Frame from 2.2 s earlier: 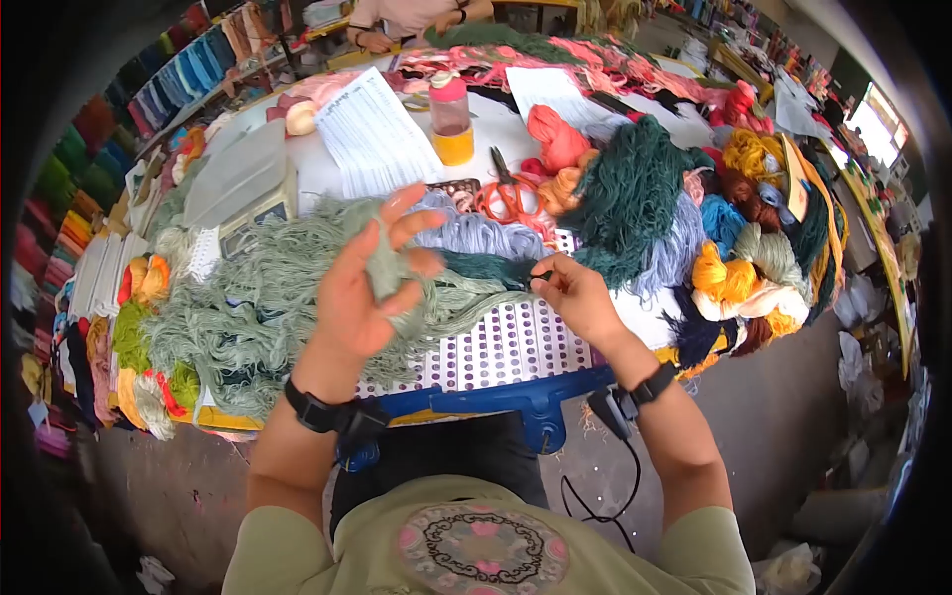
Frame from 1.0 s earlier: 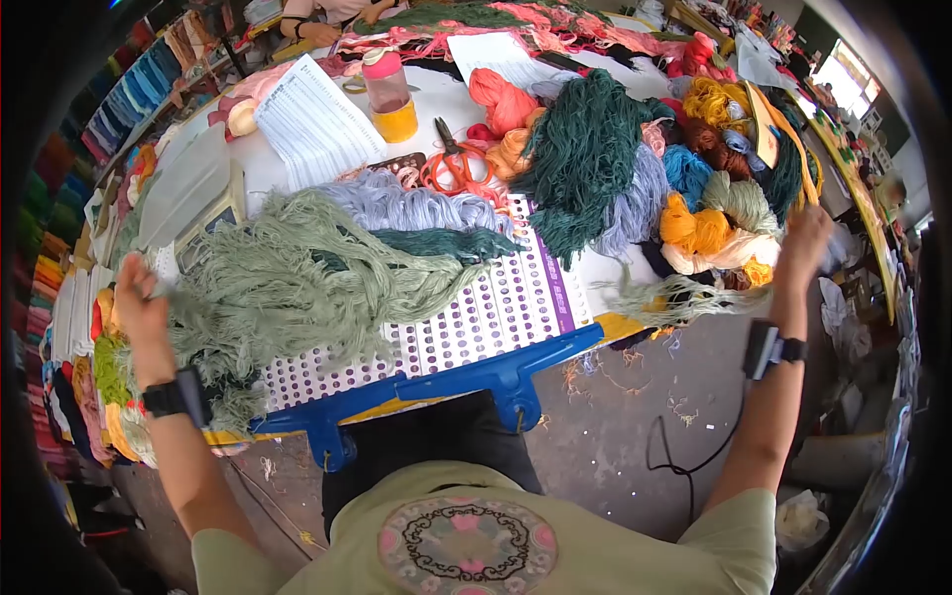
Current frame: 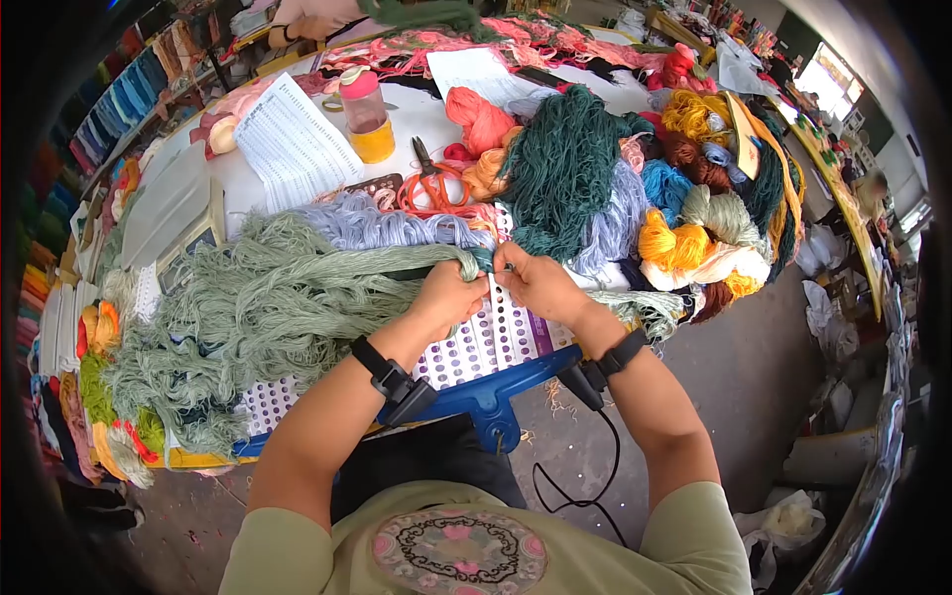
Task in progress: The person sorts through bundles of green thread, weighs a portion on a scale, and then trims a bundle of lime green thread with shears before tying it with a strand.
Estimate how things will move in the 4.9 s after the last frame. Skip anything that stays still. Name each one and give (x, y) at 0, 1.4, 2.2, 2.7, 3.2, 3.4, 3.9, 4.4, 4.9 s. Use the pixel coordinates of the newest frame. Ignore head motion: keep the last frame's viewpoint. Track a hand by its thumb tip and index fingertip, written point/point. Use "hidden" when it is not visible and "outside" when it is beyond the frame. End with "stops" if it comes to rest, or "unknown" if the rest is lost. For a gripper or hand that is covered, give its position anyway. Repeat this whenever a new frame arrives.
sage green thread bundle: (416, 262) (416, 273) (287, 247) (398, 258) (281, 303) (239, 361) (254, 323) (366, 265) (385, 240)
white perforated thread card: (500, 297) (505, 299) (508, 298) (501, 303) (501, 306) (508, 328) stops
left hand: (489, 281)/(489, 281) (498, 297)/(511, 298) (335, 239)/(338, 226) (464, 291)/(451, 281) (258, 262)/(316, 236) (192, 340)/(282, 241) (192, 243)/(244, 216) (447, 274)/(470, 229) (473, 247)/(476, 256)
right hand: (500, 279)/(504, 269) (496, 293)/(493, 278) (490, 281)/(502, 276) (499, 274)/(500, 268) (492, 282)/(494, 276) (431, 277)/(421, 277) (591, 232)/(577, 237) (578, 235)/(557, 247) (551, 256)/(528, 274)

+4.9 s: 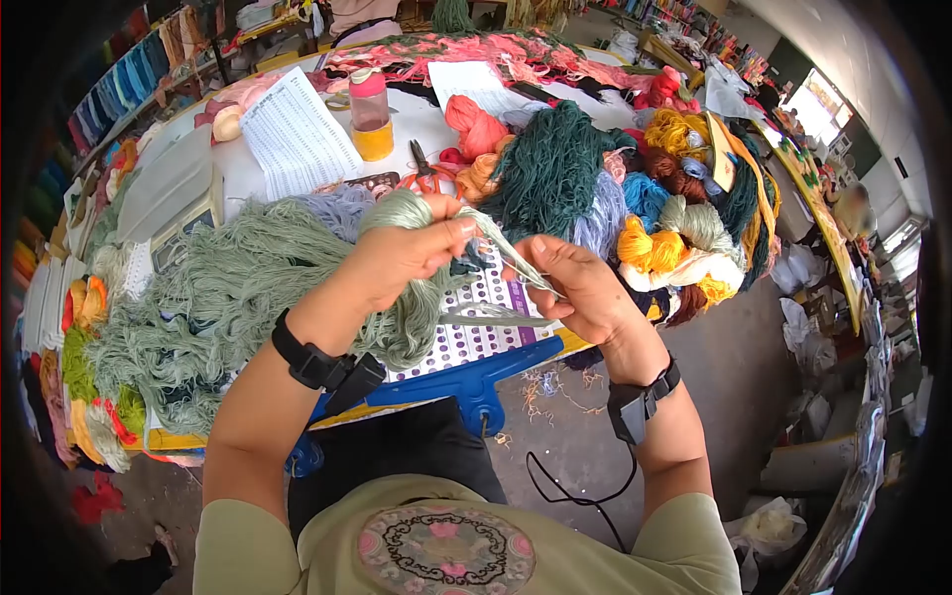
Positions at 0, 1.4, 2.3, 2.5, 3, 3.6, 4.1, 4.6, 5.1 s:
sage green thread bundle: (396, 216) (321, 227) (392, 251) (417, 261) (419, 262) (388, 252) (425, 263) (369, 211) (395, 247)
white perforated thread card: (500, 300) (500, 300) (502, 277) (506, 277) (508, 281) (510, 276) (508, 287) stops
left hand: (474, 227)/(475, 236) (385, 200)/(396, 197) (478, 256)/(478, 266) (494, 280)/(487, 280) (493, 274)/(492, 274) (448, 251)/(446, 254) (504, 275)/(514, 274) (401, 206)/(411, 208) (463, 243)/(464, 241)
right hand: (540, 240)/(520, 257) (557, 244)/(552, 242) (509, 266)/(508, 262) (509, 269)/(509, 265) (504, 266)/(507, 258) (510, 264)/(510, 264) (504, 272)/(503, 266) (511, 259)/(510, 264) (502, 274)/(510, 266)

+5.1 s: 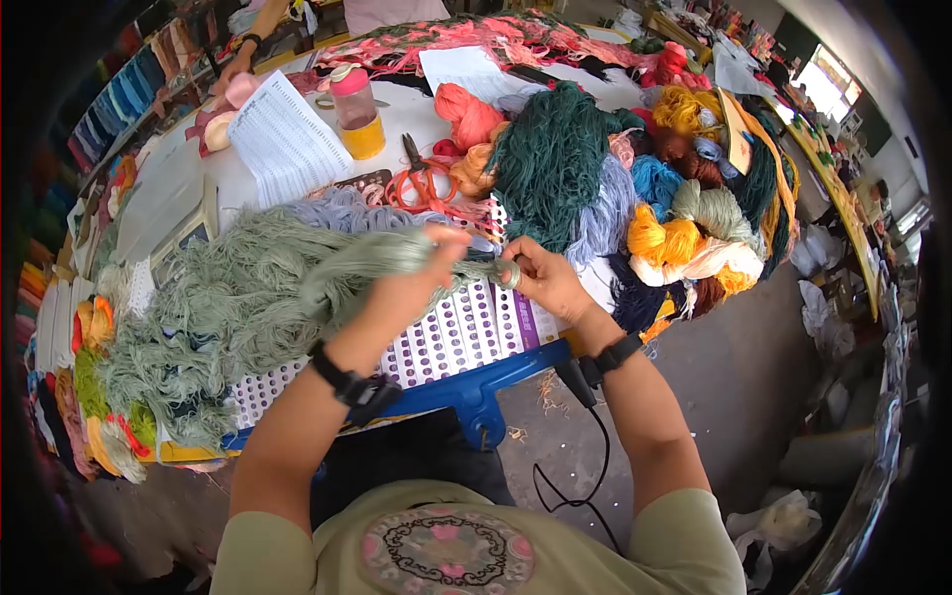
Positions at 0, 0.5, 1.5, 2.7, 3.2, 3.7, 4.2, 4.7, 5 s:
sage green thread bundle: (379, 256) (391, 260) (79, 501) (88, 453) (498, 159) (519, 108) (294, 137) stops
large pile of sage green thread: (223, 315) (223, 315) (223, 315) (223, 315) (223, 315) (223, 315) (223, 315) (188, 325) (180, 333)
white perforated thread card: (503, 295) (497, 284) (521, 310) stops
left hand: (451, 246)/(454, 243) (427, 280)/(418, 278) (144, 473)/(179, 494) (102, 470)/(100, 465) (191, 392)/(184, 364) (193, 425)/(190, 410) (207, 407)/(189, 373) (184, 405)/(177, 385) (165, 406)/(159, 383)
right hand: (499, 276)/(509, 265) (508, 260)/(509, 256) (156, 447)/(134, 423) (192, 405)/(191, 379) unknown

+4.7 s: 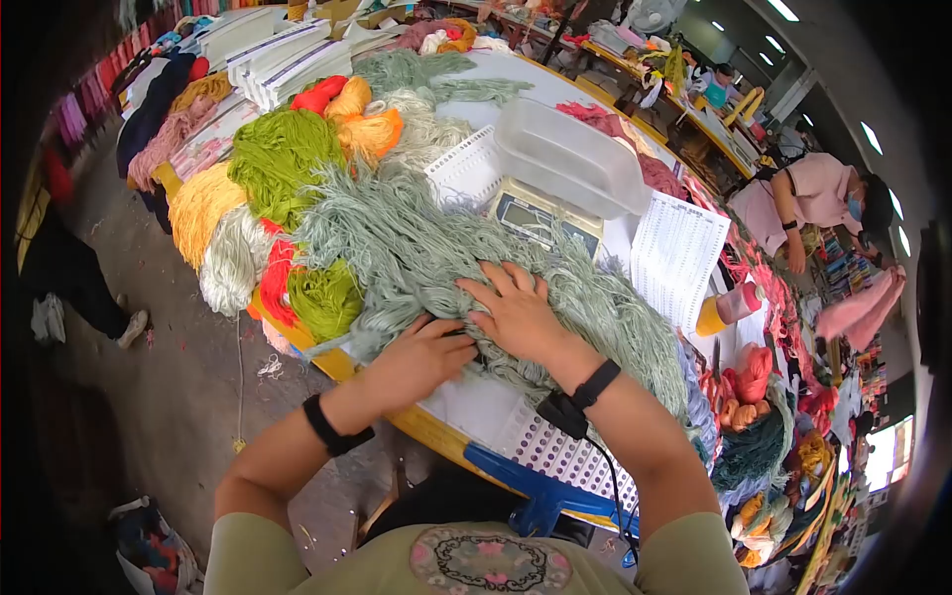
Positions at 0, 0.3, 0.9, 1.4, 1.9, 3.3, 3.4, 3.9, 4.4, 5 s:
large pile of sage green thread: (476, 275) (466, 276) (501, 313) (508, 316) (508, 316) (508, 316) (508, 316) (508, 316) (507, 293) (518, 325)
lime green thread skein: (286, 161) (286, 161) (286, 161) (286, 161) (286, 161) (286, 161) (286, 161) (286, 161) (286, 161) (303, 203)
left hand: (451, 373)/(471, 351) (449, 365)/(467, 338) (436, 351)/(464, 284) (448, 365)/(466, 287) (448, 366)/(468, 287) (451, 363)/(475, 288) (451, 363)/(474, 288) (456, 361)/(477, 289) (492, 317)/(511, 271) (287, 178)/(295, 144)
right hand: (477, 318)/(465, 284) (492, 312)/(484, 278) (492, 332)/(489, 291) (546, 249)/(566, 223) (542, 268)/(543, 262) (563, 260)/(568, 259) (561, 260)/(567, 259) (564, 260)/(571, 261) (560, 255)/(563, 250) (563, 259)/(566, 252)

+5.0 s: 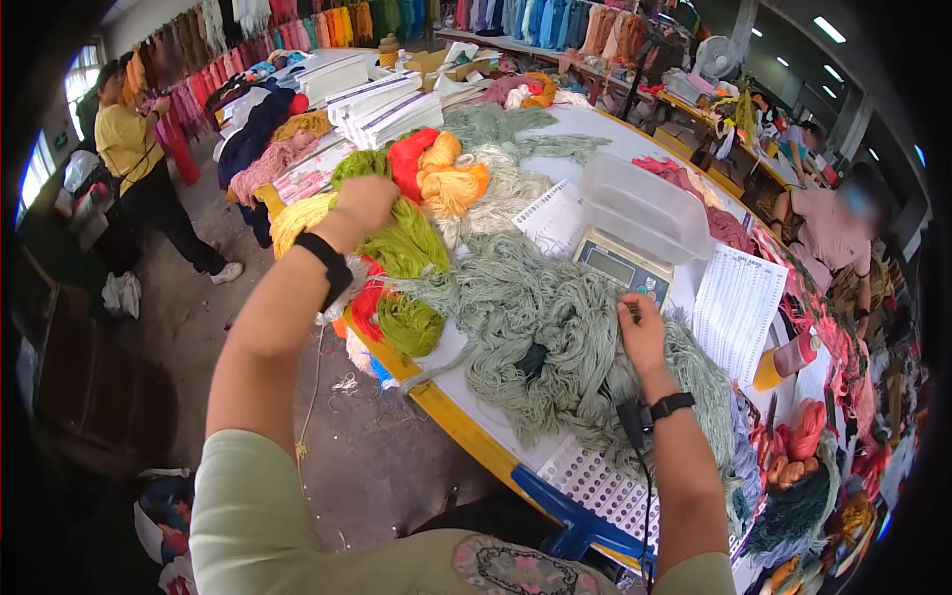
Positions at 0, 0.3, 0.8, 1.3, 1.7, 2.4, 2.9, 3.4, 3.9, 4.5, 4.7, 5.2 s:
lime green thread skein: (399, 238) (327, 185) (251, 343) (480, 444) (570, 432) (458, 465) (514, 510) (505, 480) (515, 484) (506, 486) (496, 478) (399, 438)
orange-handled shears: (769, 443) (769, 443) (769, 443) (769, 443) (769, 443) (769, 443) (769, 431) (825, 458) (596, 558) (576, 532) (605, 512) (606, 532)
left hand: (386, 215)/(394, 187) (291, 103)/(304, 82) (72, 132)/(97, 81) (329, 341)/(321, 306) (494, 444)/(509, 442) (200, 335)/(255, 260) (565, 522)/(582, 486) (479, 438)/(562, 420) (485, 413)/(583, 414) (488, 422)/(576, 422) (462, 417)/(558, 413) (322, 378)/(415, 327)
right hand: (625, 306)/(628, 300) (593, 302)/(602, 274) (344, 430)/(354, 357) (650, 372)/(607, 347) (750, 502)/(744, 366) (730, 528)/(736, 515) (762, 436)/(770, 440) (819, 439)/(821, 434) (592, 582)/(570, 551) (548, 562)/(553, 526) (556, 538)/(576, 497) (575, 565)/(561, 524)

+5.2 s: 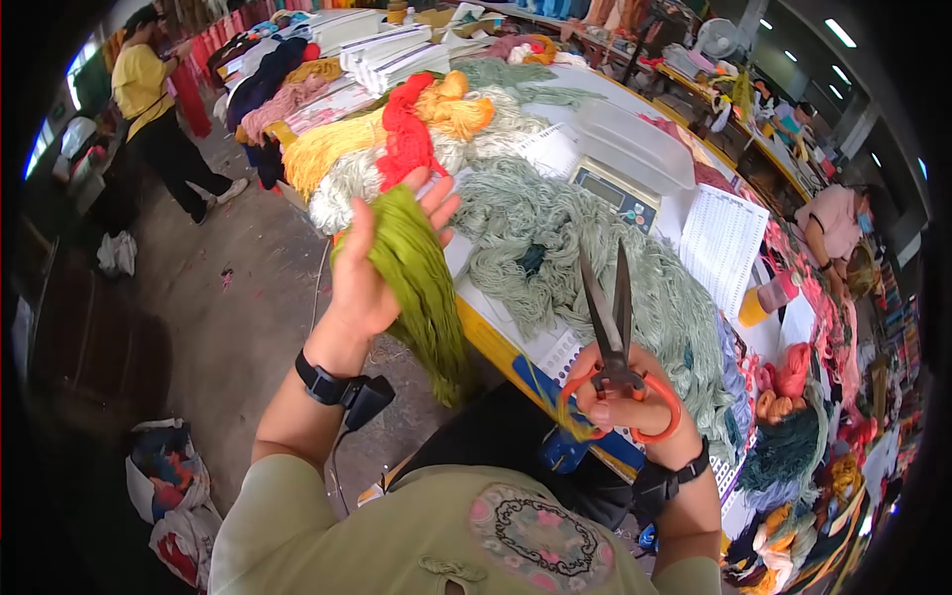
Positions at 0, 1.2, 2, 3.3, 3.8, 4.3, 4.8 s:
lime green thread skein: (416, 283) (460, 308) (465, 306) (460, 294) (482, 261) (503, 271) (434, 281)
orange-handled shears: (616, 372) (619, 339) (548, 362) (609, 286) (625, 297) (682, 270) (662, 322)
left hand: (363, 198)/(440, 179) (354, 196)/(457, 177) (425, 208)/(518, 212) (478, 345)/(507, 241) (556, 317)/(569, 191) (442, 262)/(466, 231) (253, 179)/(359, 124)
right hand: (590, 404)/(573, 360) (581, 370)/(598, 304) (529, 384)/(515, 352) (565, 336)/(564, 275) (543, 362)/(600, 252) (634, 314)/(665, 228) (625, 356)/(650, 289)

